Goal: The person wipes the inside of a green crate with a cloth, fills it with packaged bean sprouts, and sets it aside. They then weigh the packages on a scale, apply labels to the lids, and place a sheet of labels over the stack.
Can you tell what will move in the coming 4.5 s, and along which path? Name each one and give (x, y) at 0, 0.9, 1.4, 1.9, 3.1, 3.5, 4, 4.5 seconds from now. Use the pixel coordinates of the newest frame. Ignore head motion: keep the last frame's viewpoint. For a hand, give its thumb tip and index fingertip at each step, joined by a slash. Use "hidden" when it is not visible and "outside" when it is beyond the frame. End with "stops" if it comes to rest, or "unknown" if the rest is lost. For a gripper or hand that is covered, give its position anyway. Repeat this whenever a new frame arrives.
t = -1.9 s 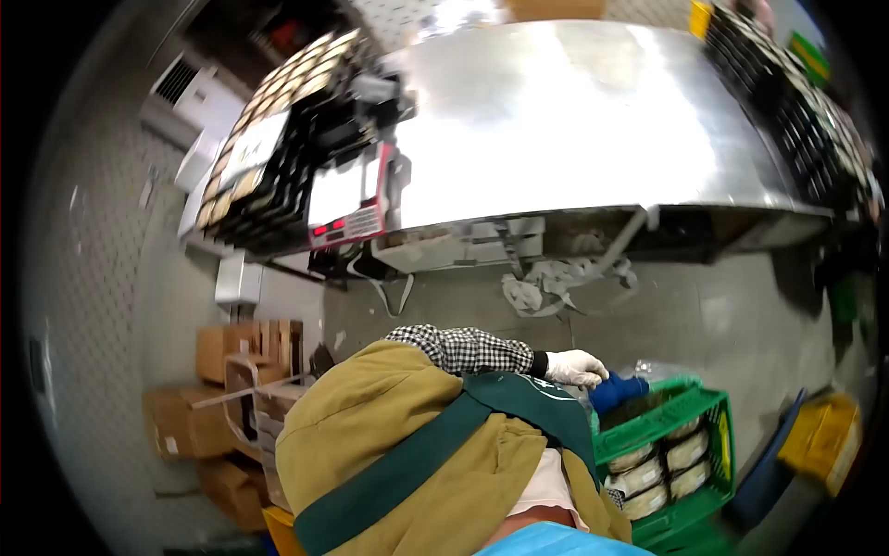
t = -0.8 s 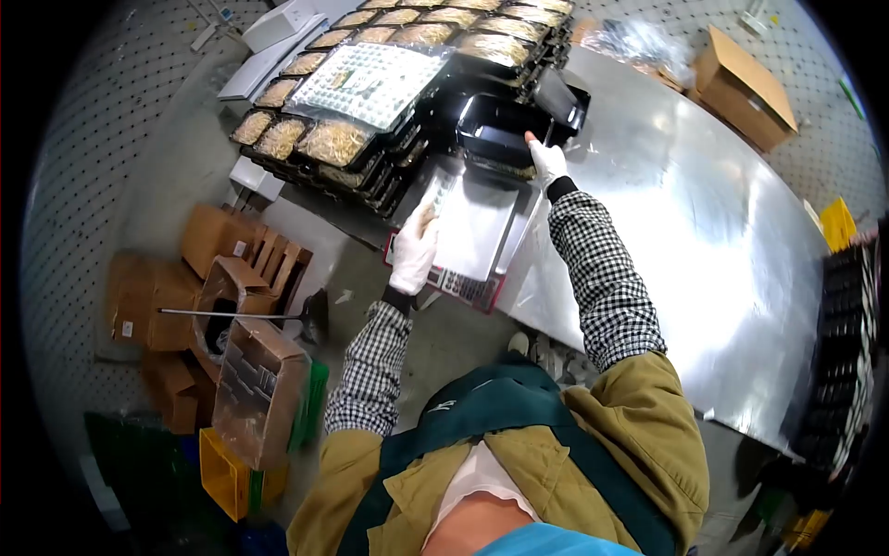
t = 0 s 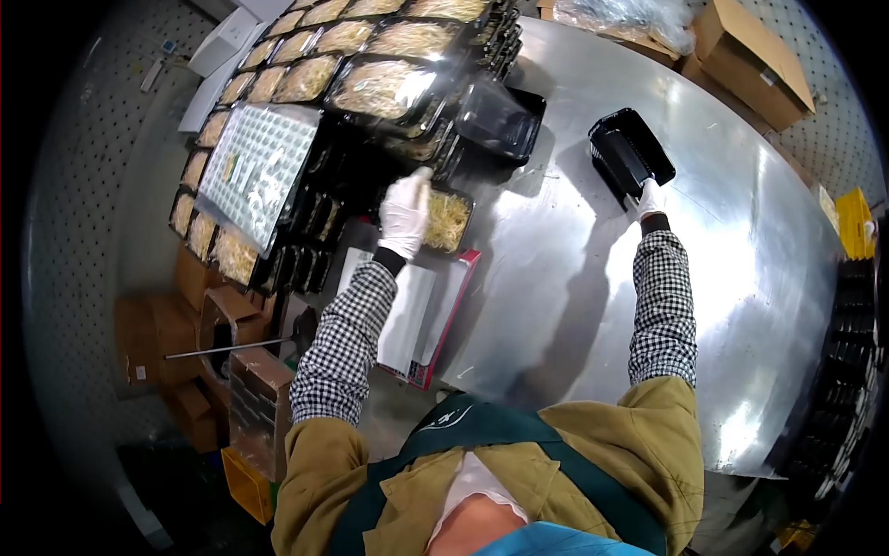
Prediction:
empty black plastic tray: (631, 153) (708, 156) stops
black tray with clear lid: (500, 120) (637, 166) (670, 187) (686, 204) stops
single bean sprout package: (439, 220) (439, 220) (439, 220) (423, 217) (628, 374) (660, 388) stops
left hand: (429, 188)/(421, 168) (616, 189)/(610, 186) (619, 223)/(613, 204) (372, 193)/(369, 189) (590, 365)/(593, 340) (510, 263)/(490, 228) (541, 295)/(535, 260) (551, 321)/(550, 296)
right hand: (647, 179)/(642, 178) (713, 207)/(712, 210) (684, 216)/(688, 216) (465, 210)/(473, 198) (665, 389)/(662, 383) (625, 273)/(636, 258) (507, 132)/(510, 116) (478, 199)/(469, 190)

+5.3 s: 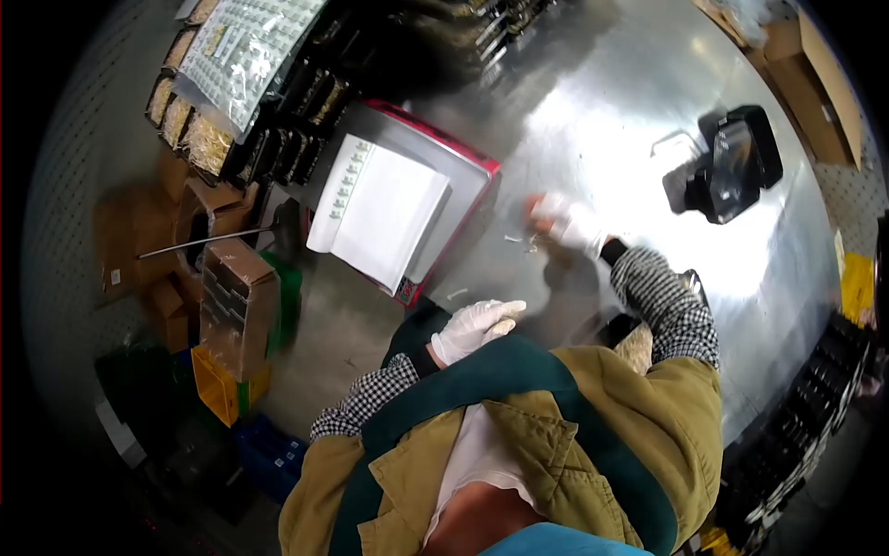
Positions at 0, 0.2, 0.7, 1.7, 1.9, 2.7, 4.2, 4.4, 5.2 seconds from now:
pair of bean sprout packages: hidden hidden hidden outside outside outside (484, 23) (500, 3) (504, 8)
stack of bean sprout packages: hidden hidden hidden (469, 29) (469, 29) (514, 24) (576, 25) (575, 36) (575, 36)
left hand: (508, 326)/(521, 311) (500, 351)/(513, 334) (467, 386)/(484, 373) (399, 198)/(383, 142) (403, 70)/(410, 69) (458, 85)/(471, 70) (494, 107)/(508, 100) (449, 106)/(464, 114) outside
right hand: (553, 202)/(545, 195) (611, 158)/(614, 143) (517, 262)/(519, 250) (584, 238)/(587, 227) (615, 108)/(616, 105) outside outside outside outside

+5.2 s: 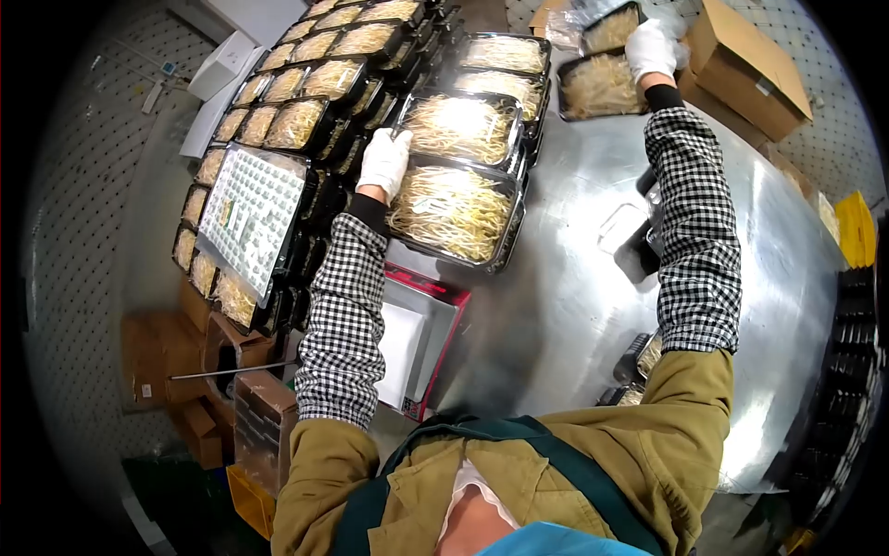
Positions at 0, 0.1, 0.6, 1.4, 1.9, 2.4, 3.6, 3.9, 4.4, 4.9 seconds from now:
pair of bean sprout packages: (601, 67) (612, 104) (590, 146) stops
pair of bean sprout packages: (454, 172) (456, 171) (375, 175) (553, 358) (532, 361) (525, 364) (511, 363) stops
pair of bean sprout packages: (500, 69) (500, 69) (500, 69) (597, 205) (559, 249) stops
pair of bean sprout packages: hidden hidden (468, 185) (468, 185) (468, 185) (507, 193) (626, 321) stops
pair of bean sprout packages: hidden hidden hidden (501, 94) (501, 94) (501, 94) (501, 94) (499, 94) (586, 129) (563, 461)
pair of bean sprout packages: hidden hidden hidden hidden hidden hidden (457, 211) (469, 197) (476, 203) (462, 273)
left hand: (408, 133)/(393, 134) (407, 129)/(396, 130) (285, 143)/(286, 139) (521, 319)/(517, 316) (495, 334)/(490, 328) (522, 376)/(513, 340) (494, 320)/(487, 289) (434, 178)/(405, 159) (440, 169)/(433, 170) (384, 232)/(382, 220)
right hand: (632, 29)/(639, 31) (634, 56)/(638, 58) (574, 82)/(582, 90) (649, 175)/(654, 175) (585, 208)/(594, 209) (545, 177)/(565, 171) (596, 234)/(600, 224) (538, 83)/(548, 97) (634, 106)/(646, 104) (613, 451)/(612, 449)

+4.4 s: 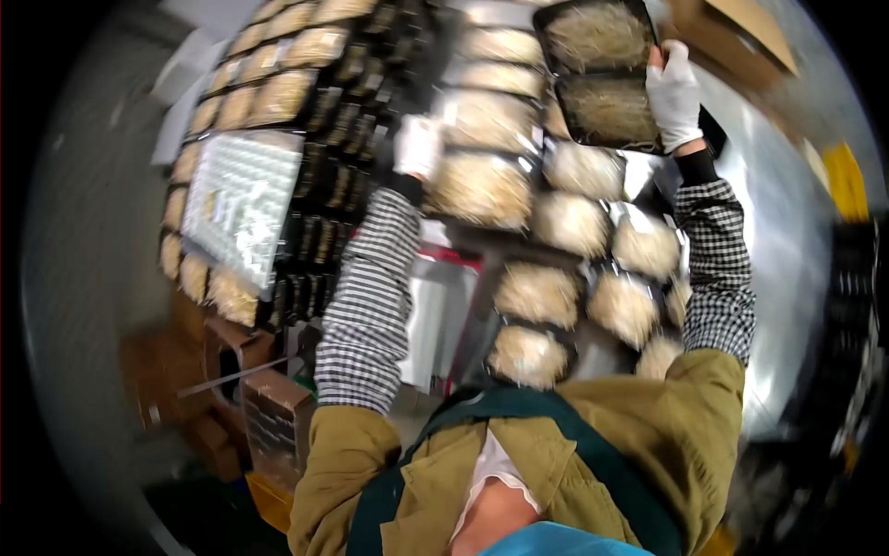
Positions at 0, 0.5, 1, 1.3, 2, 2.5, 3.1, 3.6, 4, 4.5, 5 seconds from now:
single bean sprout package: (658, 357) (658, 357) (679, 361) (691, 343) (704, 323) stops
pair of bean sprout packages: (604, 72) (598, 417) (603, 378) (605, 356) stops
pair of bean sprout packages: (483, 157) (493, 215) (575, 424) (634, 435) (667, 399) (674, 394) hidden hidden hidden hidden (673, 388)
pair of bean sprout packages: hidden hidden (481, 161) (481, 161) (481, 161) (481, 161) (420, 164) (395, 169) (410, 177) (417, 181) (419, 194)
pair of bean sprout packages: (497, 63) (497, 63) (497, 63) (497, 63) (497, 63) (497, 63) (497, 63) (492, 56) (433, 62) (441, 85) (441, 85)
left hand: (442, 125)/(433, 128) (408, 186)/(399, 175) (545, 410)/(547, 402) (633, 409)/(625, 406) (663, 386)/(655, 380) (518, 223)/(487, 193) (382, 133)/(375, 135) (358, 144)/(351, 144) (367, 148)/(365, 147) (393, 161)/(374, 141) (522, 450)/(533, 431)
right hand: (648, 51)/(659, 49) (646, 401)/(644, 400) (654, 377)/(648, 377) (702, 385)/(692, 373) (682, 426)/(682, 423) (708, 411)/(714, 406) (551, 75)/(562, 77) (531, 52)/(537, 54) (468, 75)/(475, 76) (491, 80)/(496, 83) (684, 379)/(675, 375)

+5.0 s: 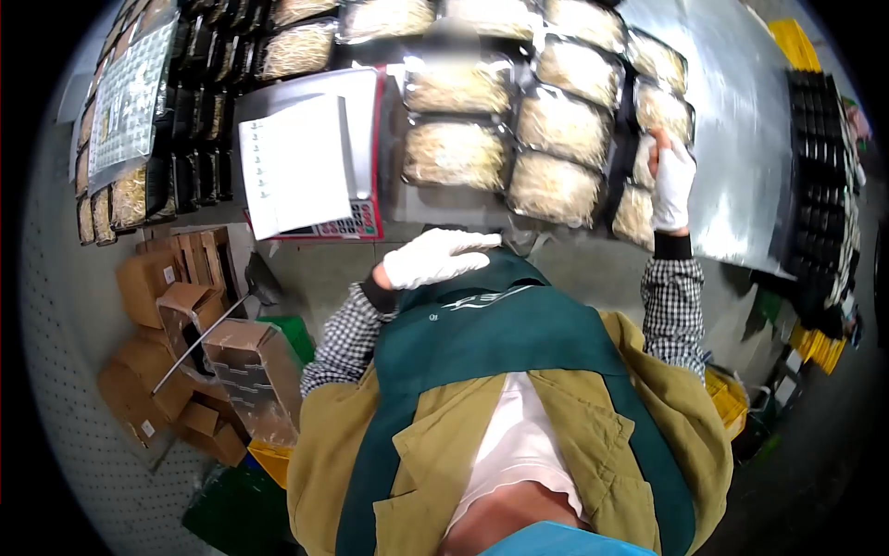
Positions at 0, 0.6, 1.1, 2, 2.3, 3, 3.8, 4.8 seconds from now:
white strip of labels: hidden hidden hidden (675, 313) (617, 423) (581, 357) (639, 259) (648, 241)
left hand: (480, 257)/(489, 231) (577, 304)/(581, 296) (441, 297)/(440, 294) (625, 349)/(639, 330) (576, 437)/(586, 433) (584, 351)/(587, 348) (649, 236)/(645, 239) (663, 202)/(663, 196)
right hand: (662, 134)/(648, 135) (646, 325)/(637, 323) (695, 249)/(691, 254) (660, 323)/(664, 323) (580, 432)/(592, 433) (657, 290)/(654, 283) (654, 247)/(648, 243) (674, 112)/(676, 114)

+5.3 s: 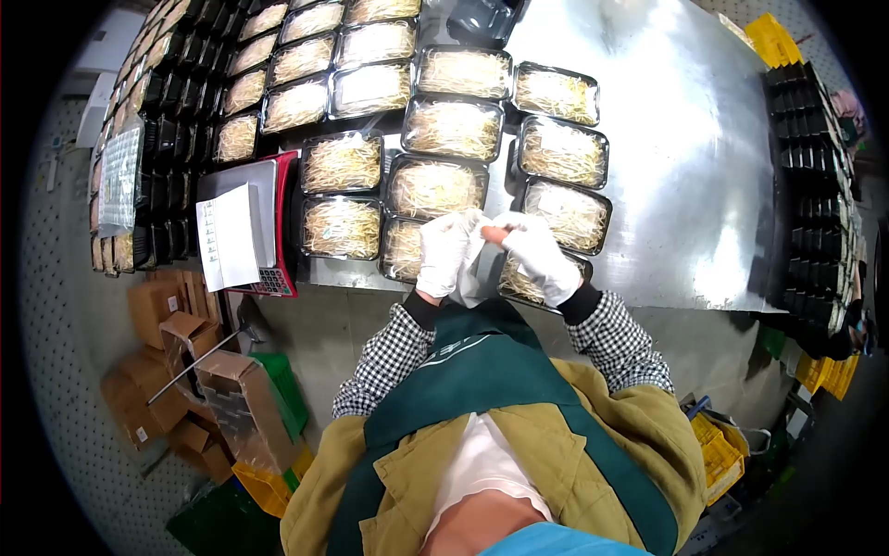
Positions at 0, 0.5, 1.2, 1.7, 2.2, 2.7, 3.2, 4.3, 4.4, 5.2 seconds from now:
white strip of labels: (476, 271) (434, 278) (320, 349) (350, 337) (360, 290) (343, 292) (375, 256) (302, 314) (298, 329) (280, 298)
left hand: (477, 219)/(482, 221) (427, 242)/(431, 242) (284, 330)/(287, 309) (342, 308)/(349, 313) (349, 258)/(358, 259) (333, 247)/(343, 239) (370, 221)/(379, 214) (293, 284)/(299, 289) (287, 303)/(293, 307) (268, 268)/(277, 273)
right hand: (493, 228)/(487, 227) (547, 81)/(560, 75) (407, 243)/(424, 242) (381, 279)/(381, 275) (418, 201)/(419, 192) (432, 112)/(446, 106) (417, 151)/(414, 151) (301, 276)/(305, 279) (309, 261)/(314, 264) (278, 268)/(282, 269)

